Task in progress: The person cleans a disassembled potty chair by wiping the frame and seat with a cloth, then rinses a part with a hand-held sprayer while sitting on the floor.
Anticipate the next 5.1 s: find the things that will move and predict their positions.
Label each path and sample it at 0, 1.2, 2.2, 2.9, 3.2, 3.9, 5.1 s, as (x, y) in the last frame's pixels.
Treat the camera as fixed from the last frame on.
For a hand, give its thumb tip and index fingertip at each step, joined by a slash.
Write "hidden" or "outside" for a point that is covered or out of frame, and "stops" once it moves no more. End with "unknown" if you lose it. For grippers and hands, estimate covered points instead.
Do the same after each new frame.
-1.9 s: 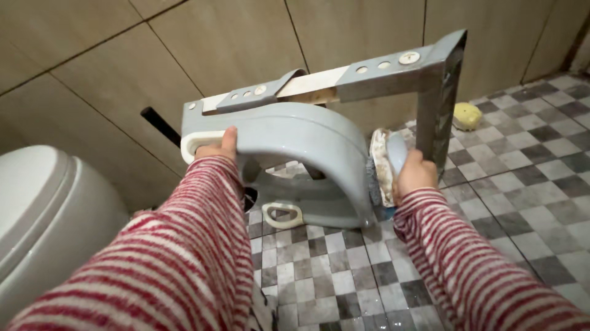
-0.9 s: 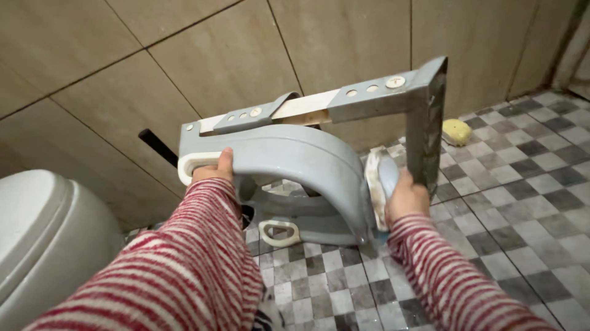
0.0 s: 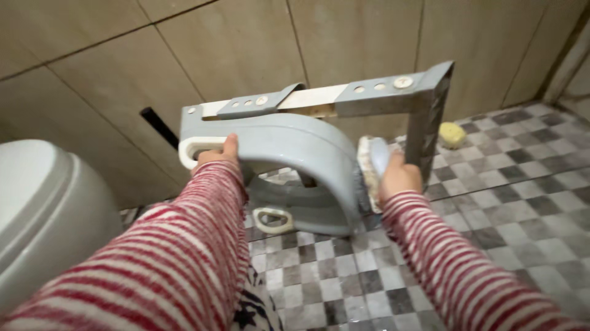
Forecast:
gray potty seat with step frame: (318, 156) (280, 175) (266, 190) (270, 173) (265, 180) (270, 183) (268, 203)
scrub brush with pale blue handle: (372, 170) (357, 262) (359, 274) (332, 239) (320, 243) (344, 235) (349, 279)
left hand: (236, 136)/(220, 157) (255, 177)/(241, 163) (282, 153)/(269, 150) (300, 180)/(291, 169) (298, 183)/(287, 168) (299, 184)/(290, 174) (294, 181)/(273, 159)
right hand: (398, 152)/(387, 176) (402, 243)/(415, 251) (355, 269)/(376, 254) (361, 235)/(381, 228) (341, 229)/(355, 239) (358, 236)/(373, 248) (381, 278)/(394, 262)

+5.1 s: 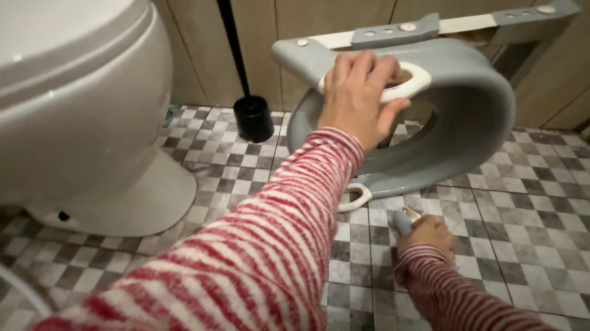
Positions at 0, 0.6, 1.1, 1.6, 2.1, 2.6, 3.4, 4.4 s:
gray potty seat with step frame: (419, 106) (350, 110) stops
scrub brush with pale blue handle: (407, 223) (374, 244) stops
white hand-held sprayer with hose: hidden (239, 235) (231, 243) (317, 200) (309, 204) (307, 204) (257, 212) (209, 111)
left hand: (404, 104)/(397, 71) (319, 154)/(288, 121) (232, 273)/(221, 266) (294, 204)/(302, 218) (284, 217)/(292, 241) (283, 216)/(292, 235) (240, 205)/(261, 222) (211, 155)/(242, 175)
right hand: (404, 237)/(420, 225) (349, 193)/(362, 193) (280, 240)/(285, 247) (314, 186)/(297, 193) (317, 188)/(312, 202) (316, 189)/(311, 203) (269, 197)/(267, 210) (210, 111)/(240, 118)

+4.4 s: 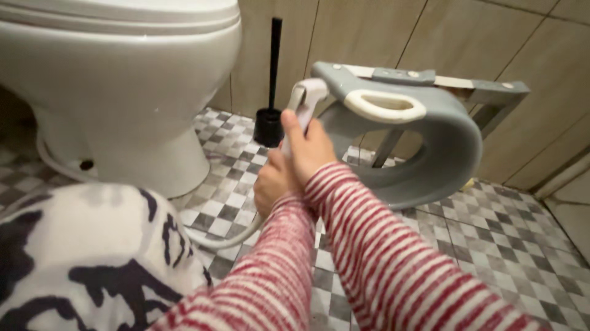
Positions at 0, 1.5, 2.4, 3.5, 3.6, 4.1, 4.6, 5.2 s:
white hand-held sprayer with hose: (300, 110) (368, 84) (349, 118) (364, 124) (372, 116) (367, 77) (404, 82) (453, 93)
left hand: (273, 148)/(285, 173) (325, 108)/(326, 136) (305, 143)/(304, 169) (314, 148)/(317, 172) (324, 140)/(323, 166) (328, 108)/(334, 129) (357, 107)/(359, 130) (399, 111)/(396, 129)
right hand: (288, 113)/(299, 126) (358, 76)/(357, 102) (333, 114)/(338, 138) (350, 123)/(350, 142) (358, 113)/(354, 134) (363, 75)/(350, 99) (400, 80)/(384, 103) (447, 94)/(432, 107)

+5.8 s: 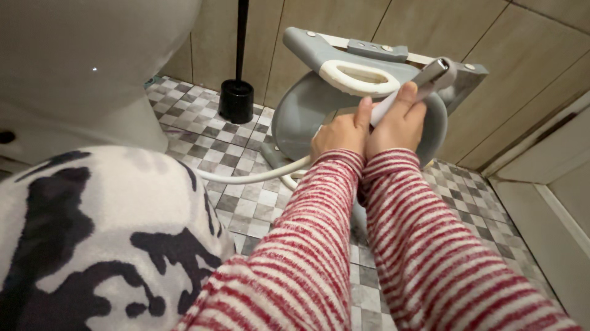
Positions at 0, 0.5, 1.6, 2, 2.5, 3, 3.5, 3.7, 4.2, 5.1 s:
gray potty seat with step frame: (364, 97) (364, 97) (364, 97) (364, 97) (364, 97) (386, 114) (369, 110) (362, 113) (352, 110) (352, 110)
scrub brush with pale blue handle: (360, 219) (360, 219) (360, 219) (360, 219) (363, 215) (405, 207) (425, 164) (405, 167) (451, 153) (440, 157)
white hand-held sprayer with hose: (415, 87) (340, 82) (345, 125) (256, 190) (243, 216) hidden hidden hidden hidden hidden
left hand: (368, 96)/(364, 113) (302, 109)/(307, 142) (303, 143)/(302, 167) (232, 197)/(237, 230) (312, 129)/(304, 147) (348, 71)/(329, 90) (310, 57)/(275, 63) (315, 72)/(269, 51) (309, 107)/(302, 109) (329, 134)/(320, 133)
right hand: (412, 82)/(399, 100) (336, 82)/(327, 100) (341, 126)/(331, 143) (278, 178)/(280, 195) (343, 218)/(361, 208) (377, 205)/(385, 203) (419, 166)/(420, 163) (392, 166)/(392, 164) (443, 154)/(440, 155) (429, 158)/(435, 161)

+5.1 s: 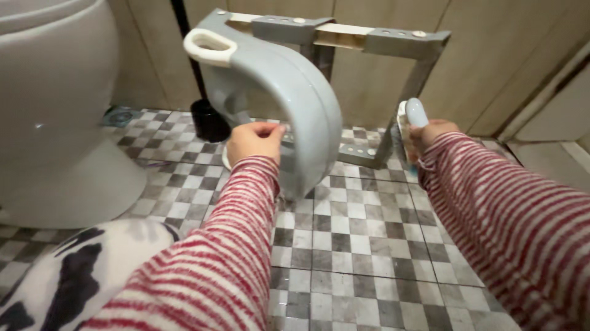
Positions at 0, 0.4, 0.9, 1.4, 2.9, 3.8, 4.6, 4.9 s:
gray potty seat with step frame: (309, 97) (309, 97) (309, 97) (309, 97) (304, 89) (322, 85) (314, 81) (258, 105)
scrub brush with pale blue handle: (412, 129) (440, 119) (444, 122) (413, 141) (392, 44) (419, 82) (401, 174) (355, 197)
left hand: (285, 127)/(277, 127) (281, 124)/(275, 123) (286, 115)/(279, 115) (286, 110)/(279, 110) (234, 63)/(208, 49) (276, 109)/(248, 73) (231, 181)/(225, 169) (224, 187)/(221, 183)
right hand: (416, 130)/(425, 131) (443, 118)/(448, 116) (452, 113)/(445, 108) (416, 135)/(412, 130) (405, 69)/(419, 40) (418, 82)/(439, 74) (400, 162)/(404, 168) (357, 178)/(357, 186)

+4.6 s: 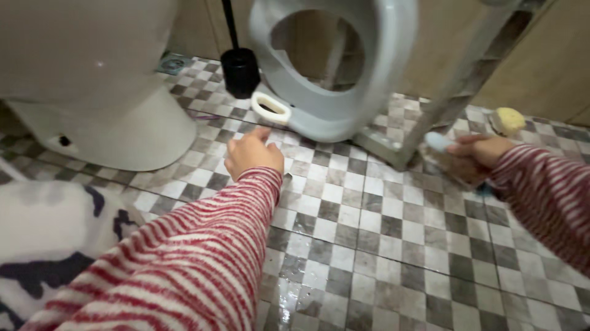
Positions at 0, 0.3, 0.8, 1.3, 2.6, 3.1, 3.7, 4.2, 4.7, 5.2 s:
gray potty seat with step frame: (373, 51) (313, 70) (322, 60) (322, 60) (320, 71) (458, 139) (463, 185) (451, 234) stops
scrub brush with pale blue handle: (454, 160) (399, 177) (432, 142) (308, 297) (308, 297) (308, 297) (308, 297) (308, 297) (314, 271) (397, 234)
left hand: (275, 144)/(270, 132) (268, 150)/(265, 145) (249, 130)/(247, 134) (334, 129)/(327, 135) (290, 107)/(286, 115) (392, 125)/(384, 131) (299, 183)/(295, 194) (265, 222)/(262, 227) (287, 226)/(280, 233) (284, 204)/(282, 206)
right hand: (449, 149)/(452, 156) (400, 159)/(398, 168) (426, 131)/(429, 136) (395, 122)/(391, 117) (385, 59)/(427, 45) (531, 138)/(549, 159) (524, 228)/(503, 225) (350, 228)/(358, 203) (319, 280)/(327, 257) (392, 228)/(404, 218)

